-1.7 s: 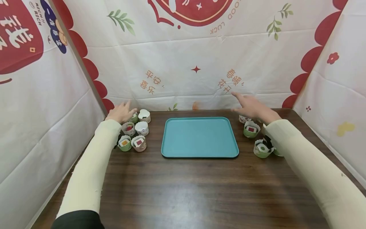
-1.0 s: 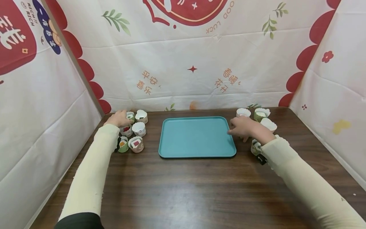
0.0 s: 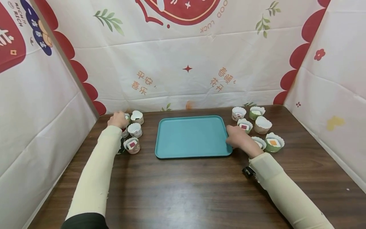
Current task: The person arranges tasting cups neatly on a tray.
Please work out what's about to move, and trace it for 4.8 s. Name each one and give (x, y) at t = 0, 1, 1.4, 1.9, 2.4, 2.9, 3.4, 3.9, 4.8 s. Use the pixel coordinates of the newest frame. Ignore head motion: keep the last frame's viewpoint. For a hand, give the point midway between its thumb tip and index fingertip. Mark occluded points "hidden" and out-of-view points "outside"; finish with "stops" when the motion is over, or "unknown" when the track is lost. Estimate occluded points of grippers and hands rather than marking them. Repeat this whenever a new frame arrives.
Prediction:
green paper cup with green-labeled packet: (127, 118) (125, 113) (126, 107) (139, 104) (155, 106) (166, 113) (168, 119) stops
left hand: (130, 118) (128, 113) (131, 108) (144, 103) (160, 105) (172, 111) (175, 118) stops

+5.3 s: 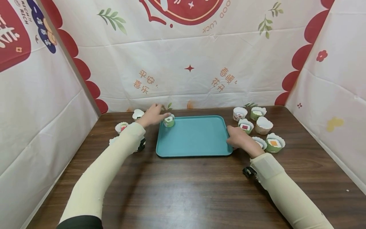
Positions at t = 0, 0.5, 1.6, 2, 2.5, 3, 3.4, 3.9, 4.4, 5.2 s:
cream paper cup with dark-labeled packet: (138, 114) hidden (139, 116) (140, 116) (140, 117) (142, 113) (148, 107) (165, 104) (176, 107) (182, 116)
left hand: (173, 110) (157, 106) (143, 113) (146, 113) (145, 112) (148, 108) (154, 102) (172, 100) (184, 103) (189, 113)

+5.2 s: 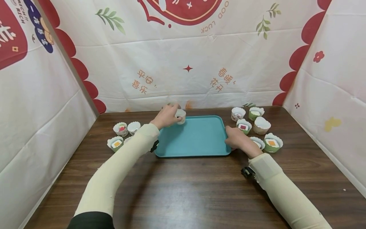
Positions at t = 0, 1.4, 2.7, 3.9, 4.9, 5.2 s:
left hand: (187, 113) (179, 114) (124, 118) (127, 126) (124, 123) (123, 119)

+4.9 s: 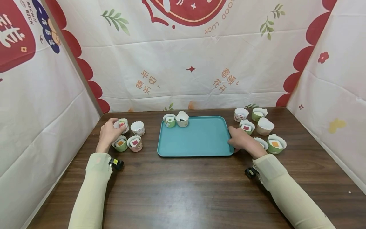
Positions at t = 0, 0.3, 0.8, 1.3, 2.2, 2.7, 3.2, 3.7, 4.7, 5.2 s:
white paper cup with red-labeled packet: (122, 126) (121, 122) (130, 118) (144, 118) (166, 117) (186, 115) (196, 113) (196, 116) (197, 119) (195, 119)
left hand: (127, 122) (127, 119) (136, 114) (151, 115) (173, 114) (194, 112) (204, 111) (203, 114) (203, 119) (203, 109)

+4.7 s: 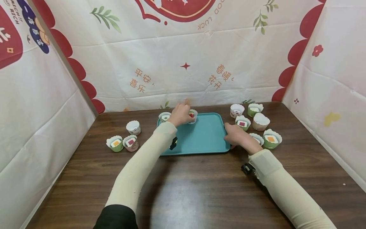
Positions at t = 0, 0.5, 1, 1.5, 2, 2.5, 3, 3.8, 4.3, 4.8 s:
left hand: (198, 116) (198, 107) (183, 105) (162, 108) (144, 113) (140, 120) (140, 123) (139, 124) (139, 124) (141, 120)

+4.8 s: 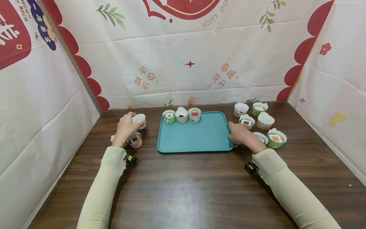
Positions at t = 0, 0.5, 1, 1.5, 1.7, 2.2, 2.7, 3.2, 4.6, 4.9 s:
white patterned paper cup: (139, 121) (144, 120) (153, 119) (169, 120) (179, 121) (197, 120) (208, 114) (211, 111) (209, 114) (208, 114)
left hand: (145, 118) (150, 116) (160, 115) (176, 117) (186, 117) (203, 117) (214, 112) (217, 109) (217, 110) (217, 100)

